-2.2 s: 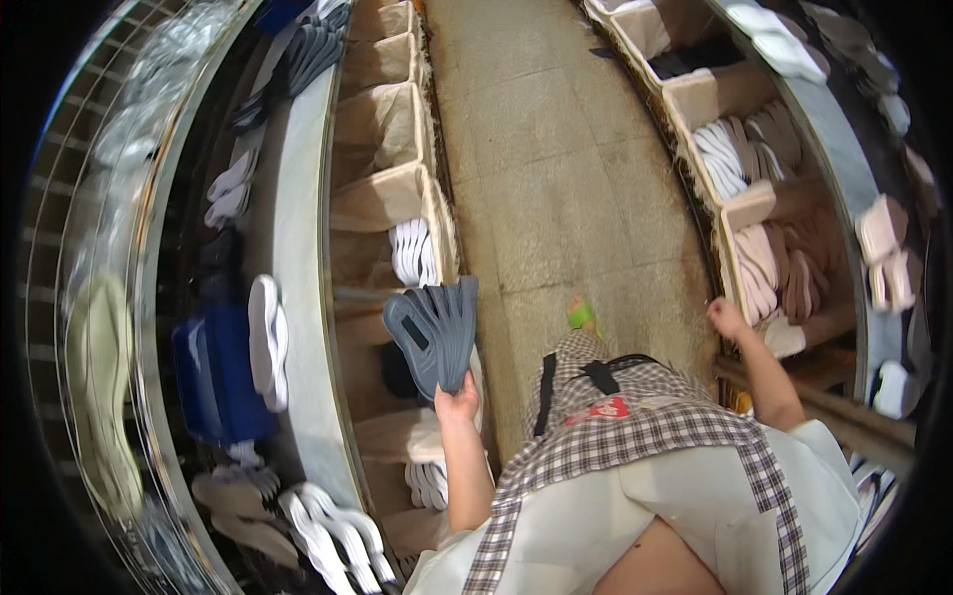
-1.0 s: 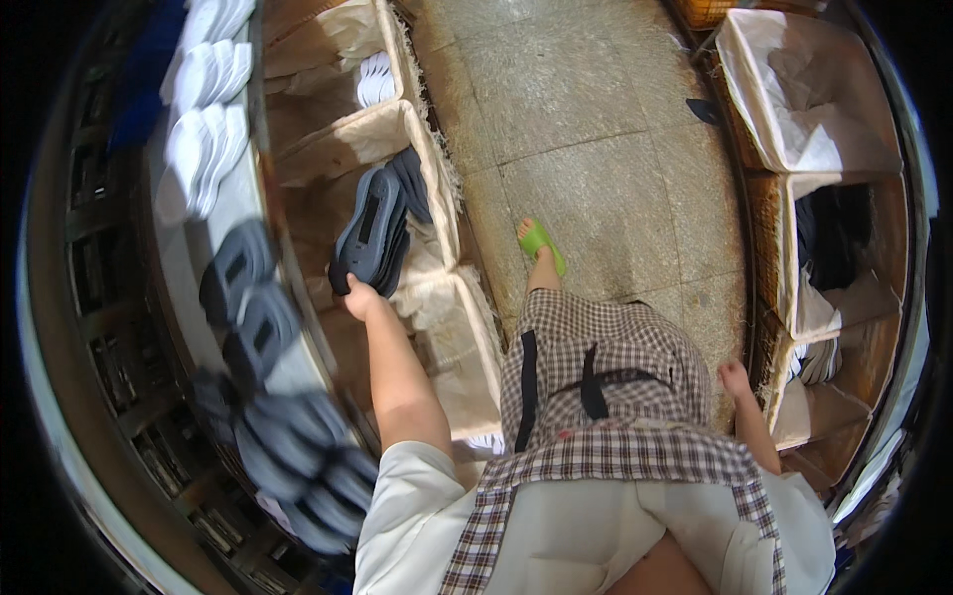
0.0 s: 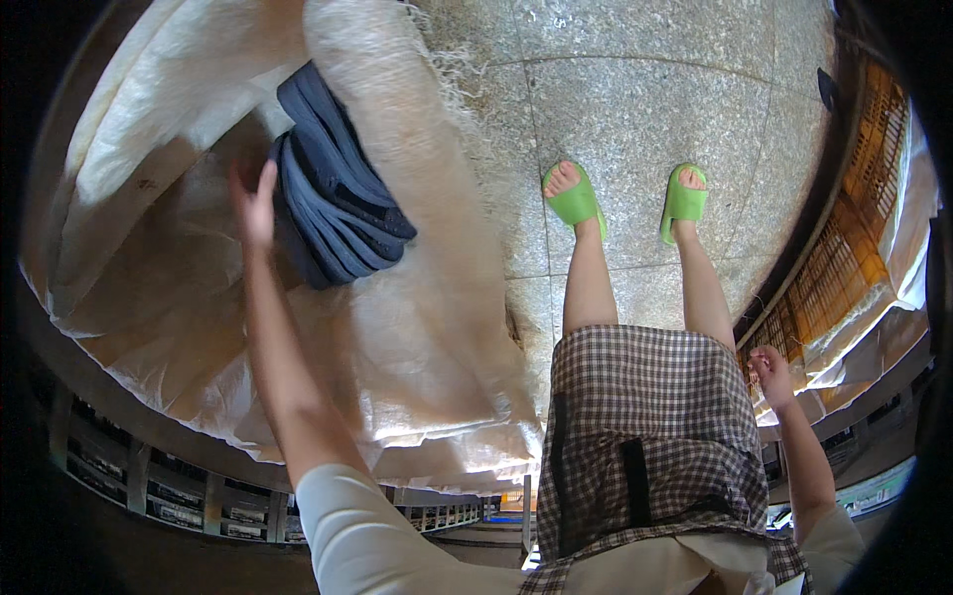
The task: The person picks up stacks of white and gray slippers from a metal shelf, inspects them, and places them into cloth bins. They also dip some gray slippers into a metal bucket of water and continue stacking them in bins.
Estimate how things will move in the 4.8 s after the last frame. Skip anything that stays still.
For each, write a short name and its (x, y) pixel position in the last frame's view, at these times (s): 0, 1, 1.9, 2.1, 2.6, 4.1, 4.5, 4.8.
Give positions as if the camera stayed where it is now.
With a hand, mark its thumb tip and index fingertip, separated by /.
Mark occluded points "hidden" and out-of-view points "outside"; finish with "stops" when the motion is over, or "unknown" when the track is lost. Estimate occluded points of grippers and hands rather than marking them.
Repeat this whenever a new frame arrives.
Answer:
stack of gray slipper soles: (249, 544) (249, 544) (236, 483) (235, 475) (263, 520) outside outside outside
left hand: (273, 166)/(246, 165) (572, 492)/(521, 486) (249, 500)/(250, 483) (242, 495)/(243, 479) (286, 526)/(285, 522) outside outside outside
right hand: (755, 359)/(753, 357) (762, 358)/(760, 353) (637, 504)/(642, 491) (622, 504)/(626, 492) (650, 496)/(655, 484) outside outside outside

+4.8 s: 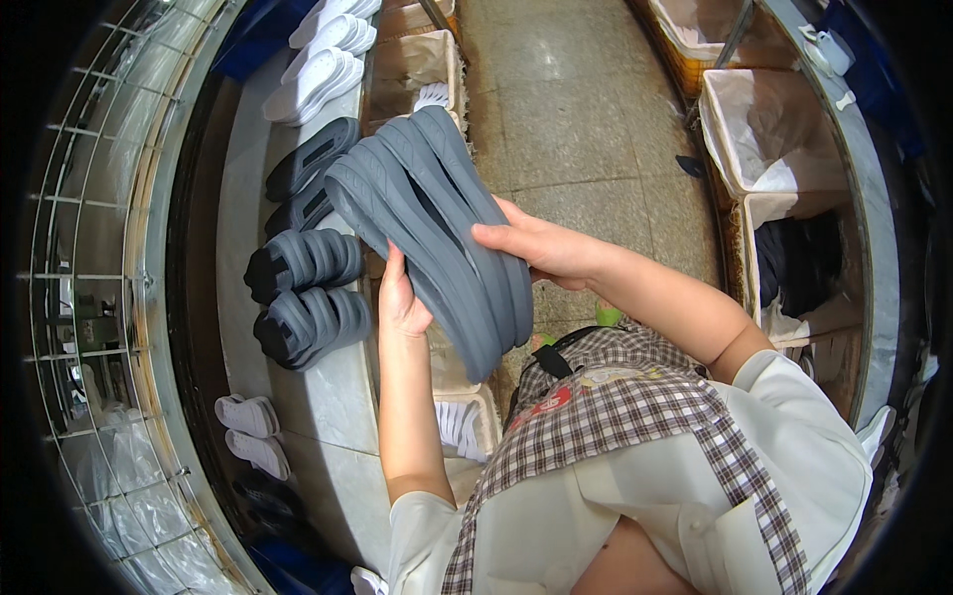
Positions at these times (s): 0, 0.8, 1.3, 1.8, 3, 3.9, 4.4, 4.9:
stack of gray slipper soles: (433, 238) (441, 224) (441, 229) (451, 200) hidden hidden hidden hidden
stack of gray slipper soles: (304, 262) (304, 262) (304, 262) (304, 262) (299, 244) (275, 303) (343, 412) (342, 390)
stack of gray slipper soles: (311, 326) (311, 326) (311, 326) (311, 326) (317, 318) (288, 390) (350, 476) (356, 458)
left hand: (389, 237)/(433, 222) (383, 232)/(406, 205) (444, 228)/(469, 214) (431, 249)/(401, 211) (265, 355)/(269, 339) (242, 424)/(242, 393) (323, 510)/(323, 482) (329, 492)/(330, 477)
right hand: (475, 231)/(471, 198) (514, 210)/(482, 161) (527, 215)/(499, 198) (486, 234)/(460, 195) (224, 260)/(236, 246) (194, 286)/(235, 323) (276, 416)/(320, 432) (262, 411)/(262, 367)

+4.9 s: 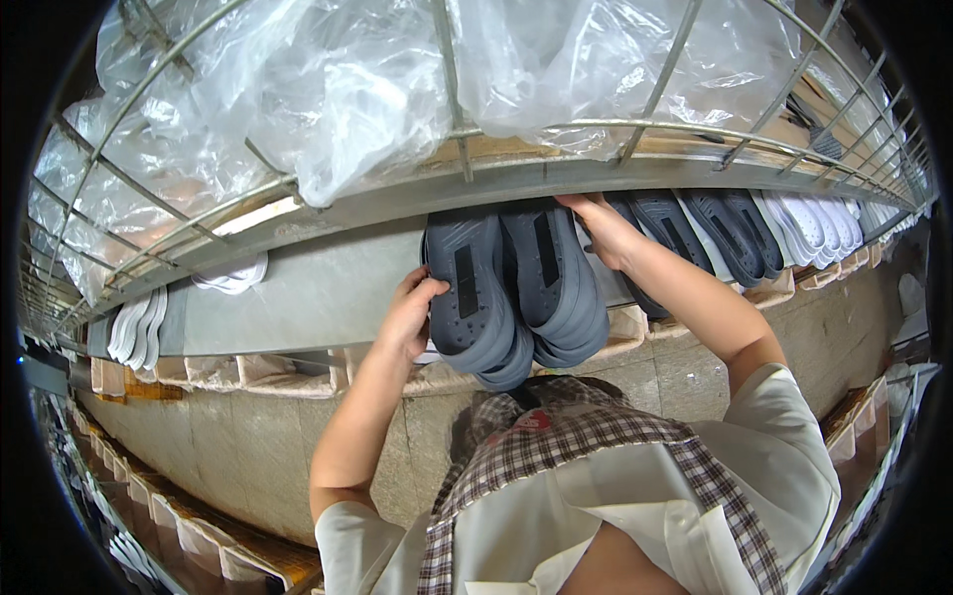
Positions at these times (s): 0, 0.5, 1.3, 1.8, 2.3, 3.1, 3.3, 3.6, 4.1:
stack of gray slipper soles: (555, 280) (561, 287) (571, 292) (591, 296) (333, 354) (161, 479) (148, 498) (133, 484) (115, 468)
stack of gray slipper soles: (475, 297) (481, 306) (485, 313) (428, 418) (315, 531) (230, 511) (206, 499) (169, 491) (139, 471)
left hand: (444, 278)/(446, 266) (456, 295)/(423, 259) (461, 207)/(445, 195) (343, 376)/(349, 365) (320, 586)/(322, 564) (222, 566)/(234, 553) (202, 545)/(212, 536) (167, 528)/(172, 521) (125, 501)/(137, 493)
right hand: (557, 197)/(576, 180) (547, 167)/(539, 169) (566, 175)/(553, 170) (561, 224)/(540, 218) (419, 342)/(408, 362) (176, 469)/(185, 481) (152, 493)/(164, 502) (145, 511)/(156, 520) (122, 496)/(131, 505)

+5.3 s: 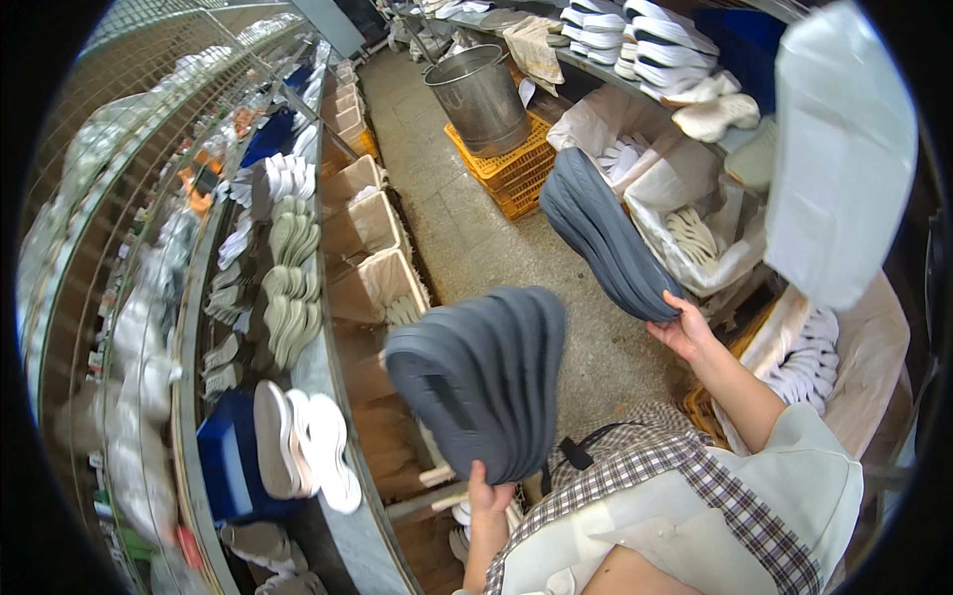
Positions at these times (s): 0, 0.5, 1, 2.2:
stack of gray slipper soles: (608, 238) (510, 98) (468, 56) (466, 92)
stack of gray slipper soles: (479, 379) (382, 231) (368, 147) (391, 103)
left hand: (474, 462)/(492, 443) (378, 271)/(394, 273) (362, 169)/(373, 173) (374, 119)/(384, 121)
right hand: (668, 292)/(658, 293) (546, 116)/(552, 121) (492, 49)/(502, 49) (473, 80)/(475, 80)

